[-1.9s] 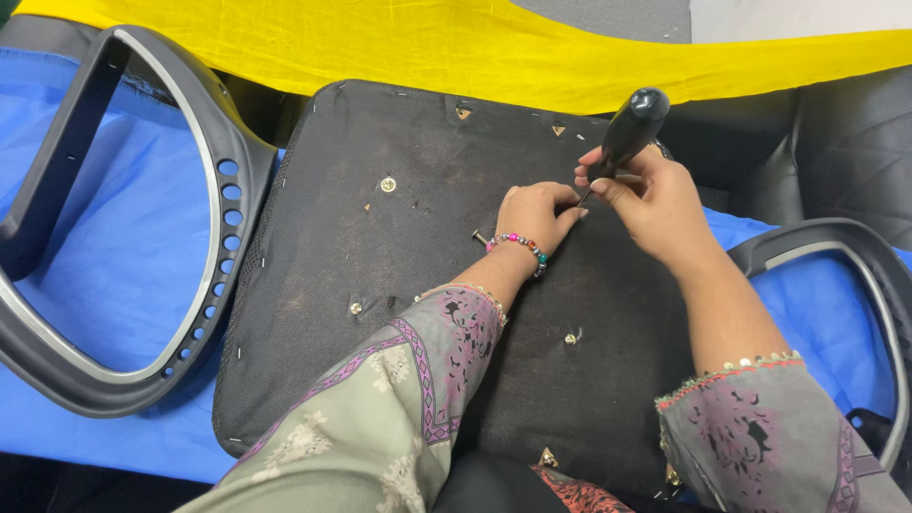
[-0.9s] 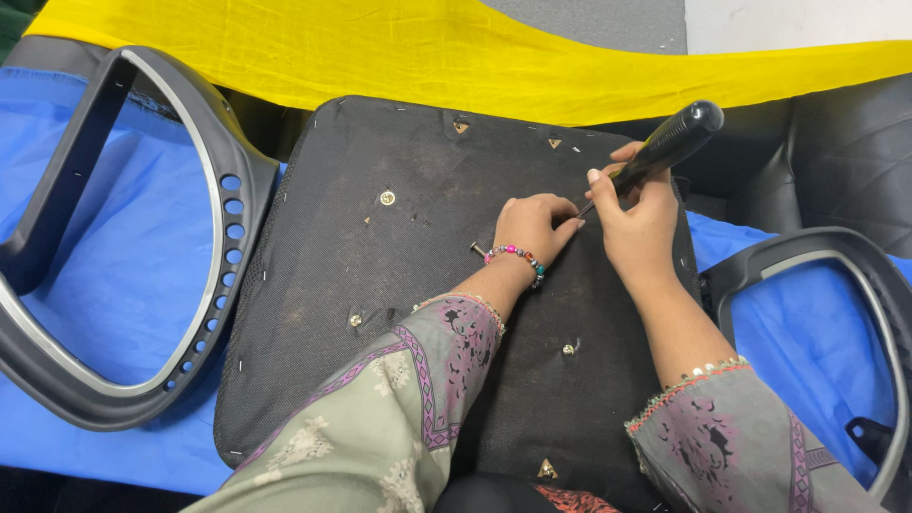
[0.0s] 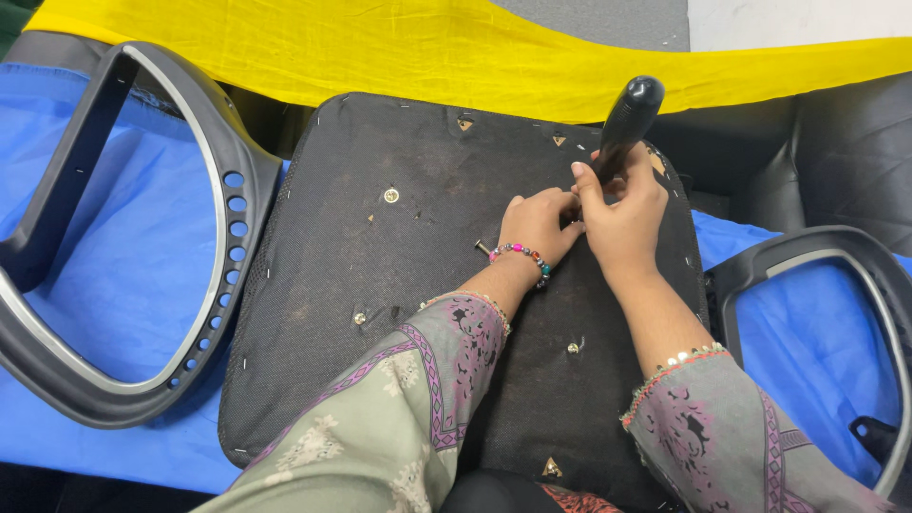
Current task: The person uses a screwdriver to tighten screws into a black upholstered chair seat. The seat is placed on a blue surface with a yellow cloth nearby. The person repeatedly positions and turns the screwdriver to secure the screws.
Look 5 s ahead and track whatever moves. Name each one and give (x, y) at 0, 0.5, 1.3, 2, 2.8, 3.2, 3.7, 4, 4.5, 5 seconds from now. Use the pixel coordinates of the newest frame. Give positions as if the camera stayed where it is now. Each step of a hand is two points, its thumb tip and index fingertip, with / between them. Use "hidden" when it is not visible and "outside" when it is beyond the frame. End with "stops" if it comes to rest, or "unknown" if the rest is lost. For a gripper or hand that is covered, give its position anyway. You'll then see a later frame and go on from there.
black-handled screwdriver: (618, 137) (642, 147) (646, 142) (628, 144) (647, 142) (658, 146) (636, 156) (658, 130) (652, 133) (675, 150)
right hand: (579, 166)/(599, 153) (591, 168)/(608, 157) (598, 174)/(604, 165) (584, 165)/(601, 168) (617, 186)/(609, 164) (604, 178)/(623, 167) (592, 167)/(610, 170) (614, 156)/(627, 135) (614, 166)/(631, 144) (616, 159)/(653, 144)

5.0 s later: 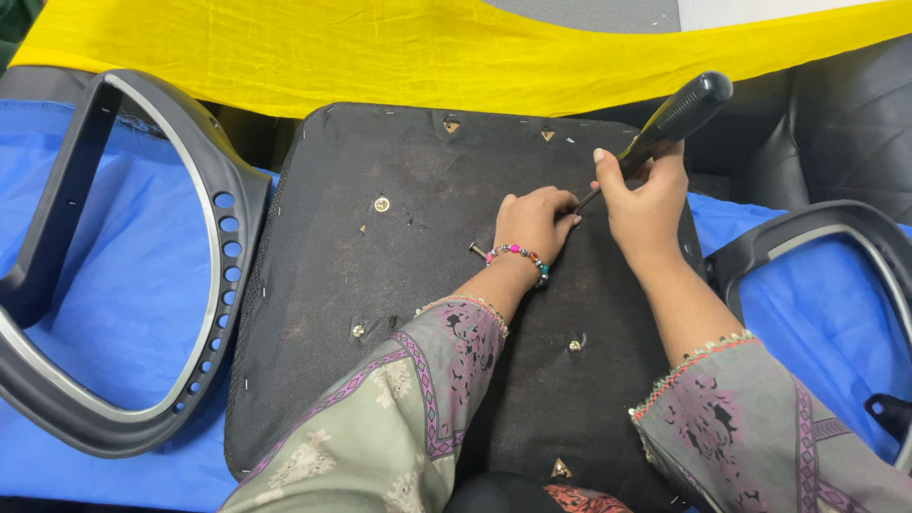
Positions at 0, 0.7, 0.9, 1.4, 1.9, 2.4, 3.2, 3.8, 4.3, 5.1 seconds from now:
black-handled screwdriver: (657, 137) (610, 130) (604, 132) (628, 141) (636, 135) (616, 152) (622, 144) (663, 183) (611, 256) (623, 242)
right hand: (599, 150)/(635, 132) (586, 165)/(595, 143) (567, 159)/(600, 150) (593, 171)/(593, 152) (597, 174)/(600, 155) (572, 162)/(601, 163) (592, 185)/(584, 168) (596, 180)/(631, 168) (572, 233)/(594, 207) (594, 217)/(607, 199)

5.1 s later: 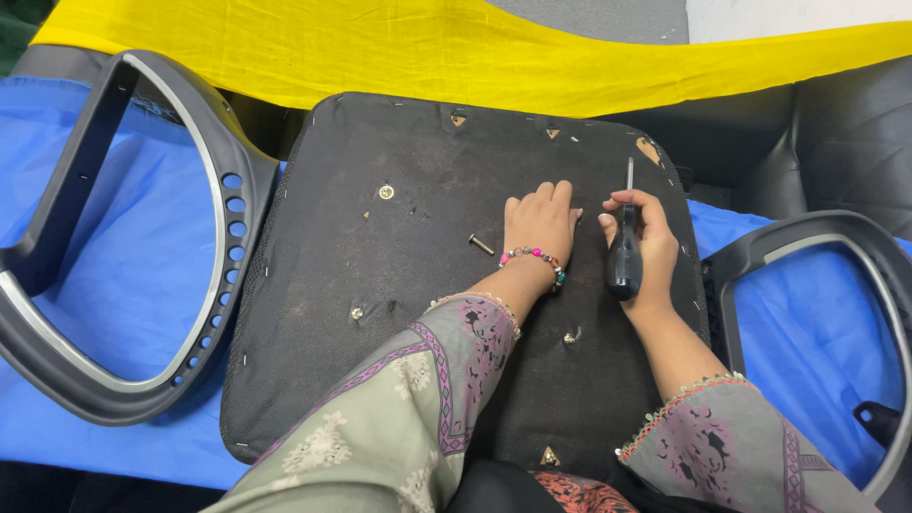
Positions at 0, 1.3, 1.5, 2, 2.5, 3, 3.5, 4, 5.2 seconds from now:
black-handled screwdriver: (626, 241) (658, 157) (637, 144) (634, 155) (662, 147) (648, 142) (625, 152) (611, 140) (621, 140)
right hand: (599, 214)/(613, 197) (595, 167)/(604, 176) (583, 168)/(597, 171) (581, 173)/(596, 182) (607, 159)/(606, 148) (607, 175)/(618, 157) (580, 168)/(609, 169) (601, 167)/(580, 163) (586, 164)/(609, 164)

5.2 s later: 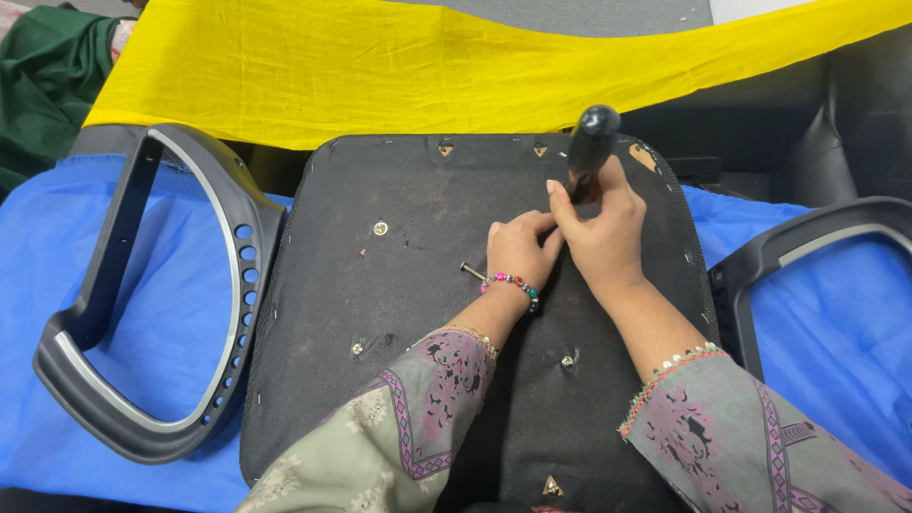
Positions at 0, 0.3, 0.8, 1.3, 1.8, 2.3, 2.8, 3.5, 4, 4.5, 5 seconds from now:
black-handled screwdriver: (584, 160) (616, 171) (590, 154) (607, 148) (615, 148) (611, 151) (612, 157) (624, 268) (636, 266) (636, 221) (631, 172)
right hand: (553, 187)/(576, 184) (568, 190)/(580, 192) (569, 191)/(553, 178) (565, 184)/(580, 174) (586, 169)/(582, 160) (576, 180)/(585, 168) (570, 178)/(596, 179) (600, 246)/(607, 226) (608, 244)/(616, 220) (586, 221)/(592, 218) (585, 185)/(594, 195)

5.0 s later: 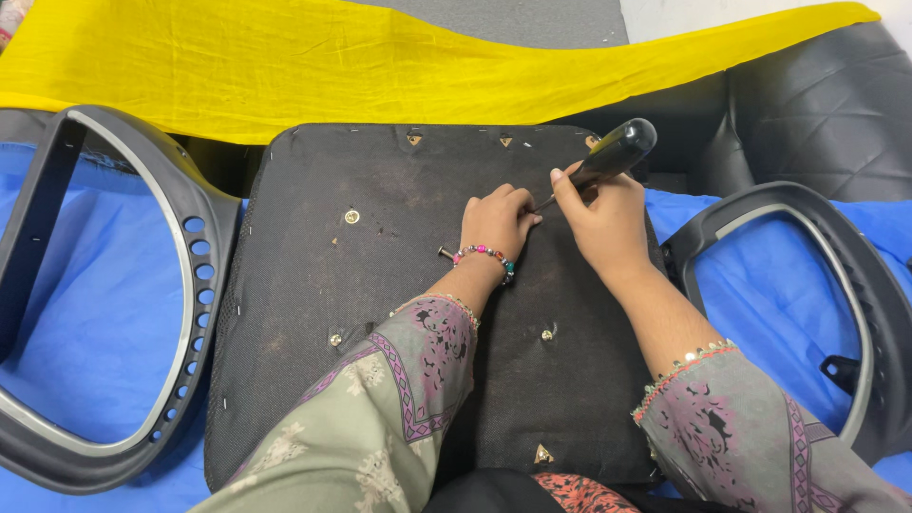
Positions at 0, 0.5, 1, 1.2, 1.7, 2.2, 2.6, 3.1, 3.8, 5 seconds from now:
black-handled screwdriver: (597, 164) (558, 145) (573, 167) (578, 156) (570, 155) (567, 154) (577, 129) (565, 146) (579, 148) (523, 166)
right hand: (556, 176)/(563, 186) (523, 166)/(547, 171) (532, 181)/(542, 181) (538, 177)/(551, 179) (537, 189)/(542, 173) (521, 169)/(534, 167) (557, 158)/(548, 148) (534, 176)/(545, 168) (537, 168)/(548, 148) (501, 182)/(537, 176)

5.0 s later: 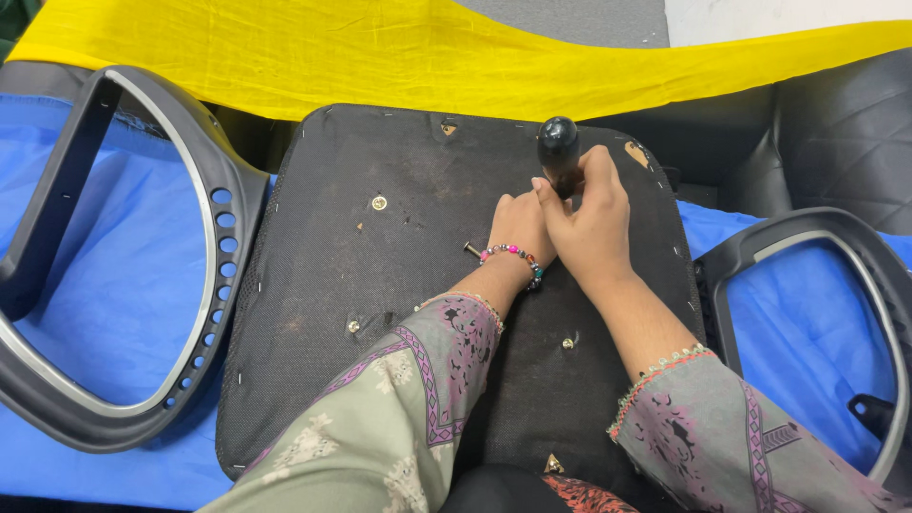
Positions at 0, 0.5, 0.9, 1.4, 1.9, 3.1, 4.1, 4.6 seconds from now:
black-handled screwdriver: (560, 164) (598, 139) (615, 125) (538, 140) (581, 210) (587, 272) (581, 263) (578, 251)
long metal screw: (473, 251) (473, 251) (473, 251) (473, 251) (473, 251) (473, 251) (444, 276) (413, 271)
left hand: (567, 206)/(559, 213) (565, 219)/(560, 208) (568, 217)/(557, 210) (560, 214)/(555, 217) (567, 213)/(562, 214) (498, 277)/(481, 235) (460, 269)/(451, 265) (424, 253)/(421, 242)
right hand: (535, 180)/(574, 176) (579, 168)/(563, 150) (582, 157)/(586, 150) (528, 168)/(551, 160) (547, 198)/(577, 200) (564, 254)/(576, 237) (567, 248)/(572, 238) (603, 243)/(583, 225)

